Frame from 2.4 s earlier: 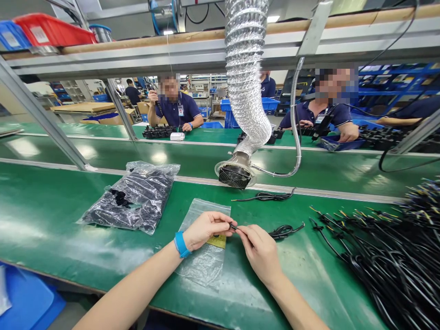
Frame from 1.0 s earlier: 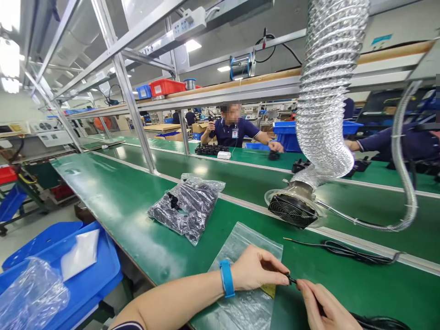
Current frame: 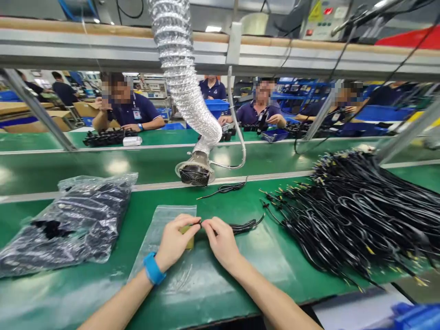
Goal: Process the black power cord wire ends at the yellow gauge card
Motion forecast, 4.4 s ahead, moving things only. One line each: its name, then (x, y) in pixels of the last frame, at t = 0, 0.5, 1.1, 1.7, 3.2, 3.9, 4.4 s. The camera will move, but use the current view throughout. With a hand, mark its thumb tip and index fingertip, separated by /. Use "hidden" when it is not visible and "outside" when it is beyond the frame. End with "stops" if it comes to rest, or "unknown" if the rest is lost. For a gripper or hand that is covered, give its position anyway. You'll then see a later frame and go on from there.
black power cord: (242, 227) (237, 224) (340, 222) hidden hidden hidden hidden
black power cord: (227, 189) (227, 189) (227, 189) (227, 189) (230, 226) stops
left hand: (199, 225)/(201, 222) (200, 226)/(205, 224) (193, 223)/(191, 213) (197, 225)/(198, 222) (59, 232)/(62, 218) (185, 230)/(189, 220) (188, 232)/(190, 221)
right hand: (203, 222)/(199, 229) (204, 226)/(201, 234) (319, 173)/(314, 190) (282, 191)/(279, 190) (197, 238)/(194, 237) (202, 232)/(198, 234) (202, 232)/(198, 235)

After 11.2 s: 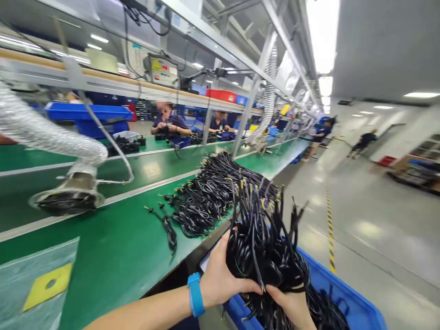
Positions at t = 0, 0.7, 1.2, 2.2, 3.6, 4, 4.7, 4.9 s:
bundle of black power cords: (265, 249) (129, 238) (133, 233) (122, 236) (137, 228) (126, 227) (125, 233) (126, 236)
smaller bundle of black power cords: hidden hidden hidden (129, 209) (149, 203) (142, 197) (136, 203) (145, 196)
left hand: (261, 291)/(235, 227) (150, 243)/(137, 234) (160, 273)/(157, 258) (143, 264)/(149, 257) (146, 207)/(141, 199) (141, 201)/(132, 192) (131, 200)/(129, 192) (131, 209)/(131, 214)
right hand: (260, 277)/(261, 266) (140, 222)/(133, 220) (141, 195)/(142, 214) (106, 236)/(105, 238) (125, 249)/(132, 248) (121, 245)/(119, 245) (145, 205)/(144, 196) (145, 202)/(152, 195)

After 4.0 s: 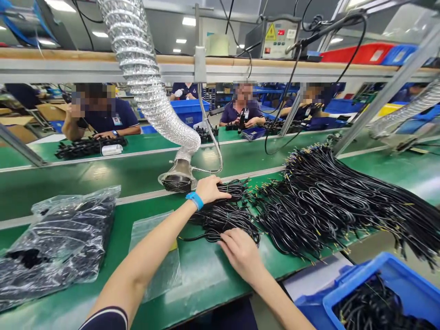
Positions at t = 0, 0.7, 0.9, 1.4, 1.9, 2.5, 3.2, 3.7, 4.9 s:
bundle of black power cords: (223, 221) (225, 228) (229, 233) stops
smaller bundle of black power cords: (230, 191) (228, 197) (234, 192) (251, 183) (249, 180) (236, 191) (231, 208) (233, 206) (224, 201)
left hand: (231, 196)/(221, 184) (231, 195)/(227, 186) (233, 206)/(232, 210) (234, 193)/(237, 196) unknown
right hand: (221, 238)/(218, 237) (235, 201)/(233, 191) (236, 199)/(241, 191) (245, 198)/(249, 196) (252, 198)/(256, 195) (237, 203)/(244, 201) (237, 196)/(235, 196) (235, 194)/(245, 205) (254, 233)/(245, 234)

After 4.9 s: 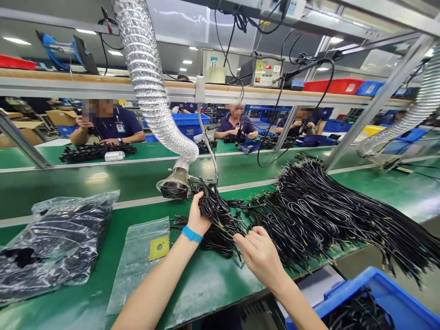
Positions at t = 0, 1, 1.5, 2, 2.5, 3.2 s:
bundle of black power cords: (214, 238) (214, 238) (223, 237) (221, 239) (221, 237) (224, 240)
smaller bundle of black power cords: (217, 209) (222, 201) (216, 202) stops
left hand: (204, 192)/(207, 192) (221, 189)/(217, 191) (217, 245)/(223, 228) (212, 245)/(214, 232) (214, 248)/(212, 225) (211, 249)/(215, 233)
right hand: (241, 239)/(233, 239) (238, 256)/(231, 257) (242, 177)/(243, 180) (221, 221)/(214, 226) (227, 227)/(232, 233) (236, 224)/(246, 237)

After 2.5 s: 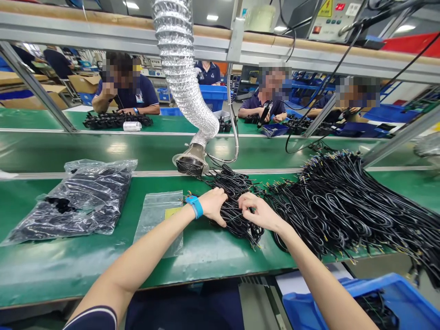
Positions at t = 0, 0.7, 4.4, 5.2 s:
right hand: (243, 209)/(247, 216) (251, 208)/(260, 222) (230, 171)/(232, 167) (204, 216)/(204, 210)

